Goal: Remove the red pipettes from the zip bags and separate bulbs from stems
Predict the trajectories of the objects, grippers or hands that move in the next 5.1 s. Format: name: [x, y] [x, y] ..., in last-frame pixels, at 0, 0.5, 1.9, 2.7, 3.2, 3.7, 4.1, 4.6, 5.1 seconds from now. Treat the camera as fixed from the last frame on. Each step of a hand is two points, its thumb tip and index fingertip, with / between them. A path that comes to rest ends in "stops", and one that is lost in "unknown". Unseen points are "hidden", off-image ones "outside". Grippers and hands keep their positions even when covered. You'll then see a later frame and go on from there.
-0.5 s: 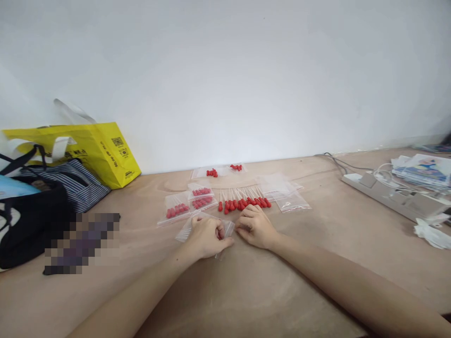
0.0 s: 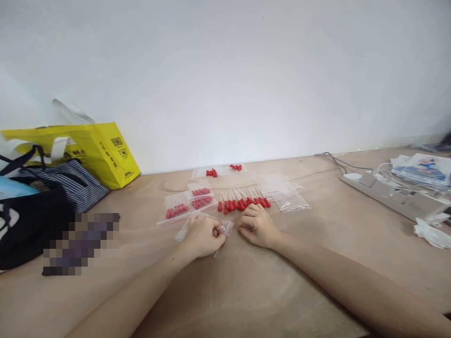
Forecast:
clear zip bag: [206, 231] [207, 231] [216, 234] [215, 237] [214, 237] [214, 238] [215, 237] [212, 236] [212, 236]
red-bulb pipettes: hidden hidden hidden hidden hidden [220, 238] [229, 236] [242, 189] [218, 198]
left hand: [220, 237]/[219, 242] [230, 232]/[224, 238] [225, 227]/[230, 229] [212, 248]/[213, 221] [211, 247]/[215, 224] [211, 246]/[217, 225] [210, 247]/[216, 226] [207, 245]/[213, 226] [206, 246]/[215, 226]
right hand: [240, 228]/[239, 230] [230, 237]/[231, 238] [236, 236]/[236, 240] [230, 245]/[223, 231] [228, 249]/[225, 233] [233, 241]/[232, 234] [243, 239]/[243, 232] [252, 187]/[254, 184] [218, 201]/[214, 201]

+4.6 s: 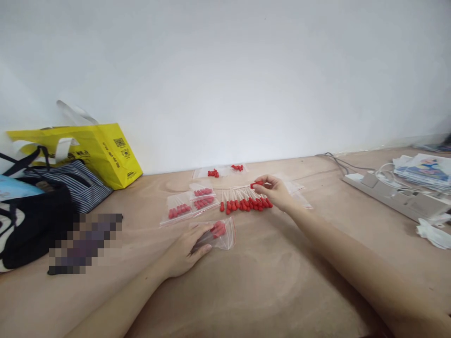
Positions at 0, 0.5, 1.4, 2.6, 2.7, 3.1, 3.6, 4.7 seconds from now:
clear zip bag: [214, 236] [214, 236] [222, 240] [221, 240] [220, 240] [217, 237] stops
red-bulb pipettes: [245, 190] [220, 199] stops
red-bulb pipettes: hidden hidden hidden [224, 243] [228, 241] [253, 201] [258, 196] [254, 196]
left hand: [209, 245]/[216, 226] [209, 246]/[217, 226] [218, 253]/[224, 230] [216, 249]/[224, 228] [215, 249]/[223, 228] [211, 246]/[218, 227] stops
right hand: [255, 187]/[256, 184] [220, 201]/[216, 201] [241, 238]/[237, 235] [240, 245]/[239, 238] [243, 241]/[242, 236] [269, 196]/[269, 192] [263, 199]/[255, 197] [254, 198]/[253, 195]

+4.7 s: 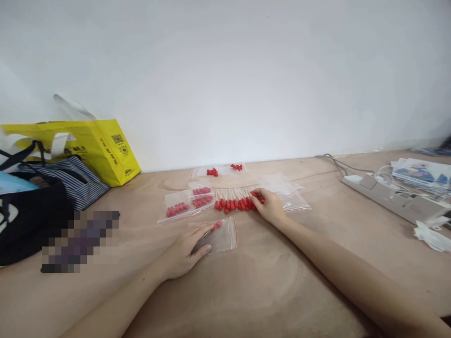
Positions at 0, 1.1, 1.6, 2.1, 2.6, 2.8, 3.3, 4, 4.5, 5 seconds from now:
red-bulb pipette: [209, 231] [209, 231] [209, 231] [209, 231] [209, 231] [209, 231] [214, 239] [216, 239] [245, 189] [240, 198]
right hand: [253, 197]/[252, 195] [249, 203]/[248, 201] [234, 230]/[233, 229] [228, 237]/[227, 233] [230, 233]/[223, 224] [238, 232]/[226, 228] [231, 236]/[227, 231] [232, 237]/[233, 232] [260, 191]/[263, 190] [241, 206]/[241, 206]

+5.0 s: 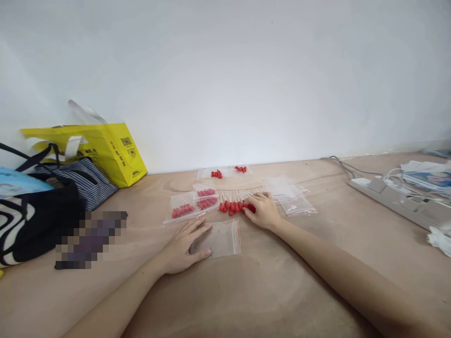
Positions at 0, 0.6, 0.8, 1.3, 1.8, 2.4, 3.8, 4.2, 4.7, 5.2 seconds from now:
clear zip bag: [218, 239] [222, 235] [231, 221] [283, 192] stops
clear zip bag: [206, 190] [206, 190] [206, 190] [206, 190] [204, 192] [199, 234] [198, 234] [202, 234] stops
right hand: [246, 207]/[245, 208] [241, 228]/[232, 230] [257, 216]/[247, 214] [298, 196]/[290, 193] [259, 217]/[252, 217] [235, 238]/[233, 237] [227, 237]/[220, 234] [228, 235]/[220, 229] [227, 235]/[221, 233] [225, 232]/[220, 231]

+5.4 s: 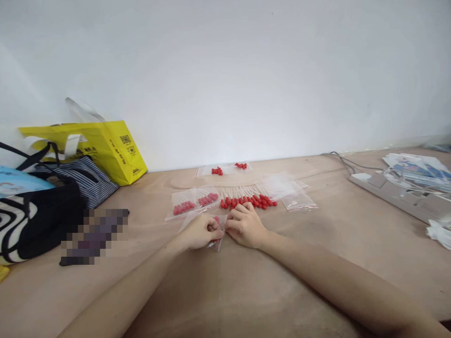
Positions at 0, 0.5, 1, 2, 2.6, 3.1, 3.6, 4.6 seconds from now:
left hand: [226, 234]/[216, 240] [228, 233]/[217, 238] [229, 231]/[215, 236] [228, 232]/[217, 237] [221, 234]/[216, 243] [213, 220]/[212, 226] [208, 234]/[213, 223] [208, 235]/[213, 224]
right hand: [227, 227]/[226, 228] [227, 230]/[226, 233] [224, 240]/[224, 239] [224, 233]/[225, 234] [225, 230]/[227, 235] [228, 239]/[229, 239] [229, 229]/[223, 219] [222, 234]/[224, 231]

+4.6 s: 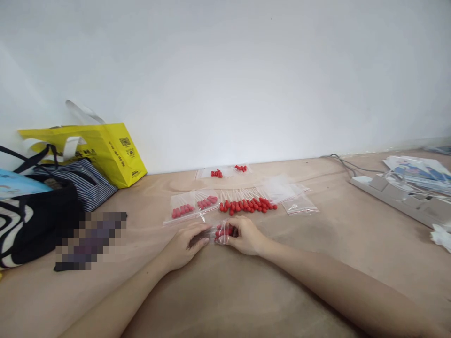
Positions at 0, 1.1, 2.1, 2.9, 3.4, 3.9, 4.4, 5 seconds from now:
clear zip bag: [207, 201] [207, 201] [194, 197] [195, 199] [194, 199] [192, 204] stops
clear zip bag: [182, 208] [182, 208] [165, 211] stops
red-bulb pipettes: [216, 235] [241, 218] [212, 205] [217, 203] stops
left hand: [207, 239]/[213, 227] [202, 228]/[207, 223] [208, 211]/[211, 208] [212, 197]/[217, 193] [209, 201]/[213, 197] [206, 238]/[214, 224] [210, 243]/[217, 225] [210, 244]/[215, 225]
right hand: [221, 239]/[223, 235] [252, 210]/[255, 213] [213, 203]/[211, 202] [251, 214]/[250, 217] [244, 230]/[239, 228] [222, 230]/[218, 231] [224, 244]/[223, 235] [221, 246]/[223, 235]

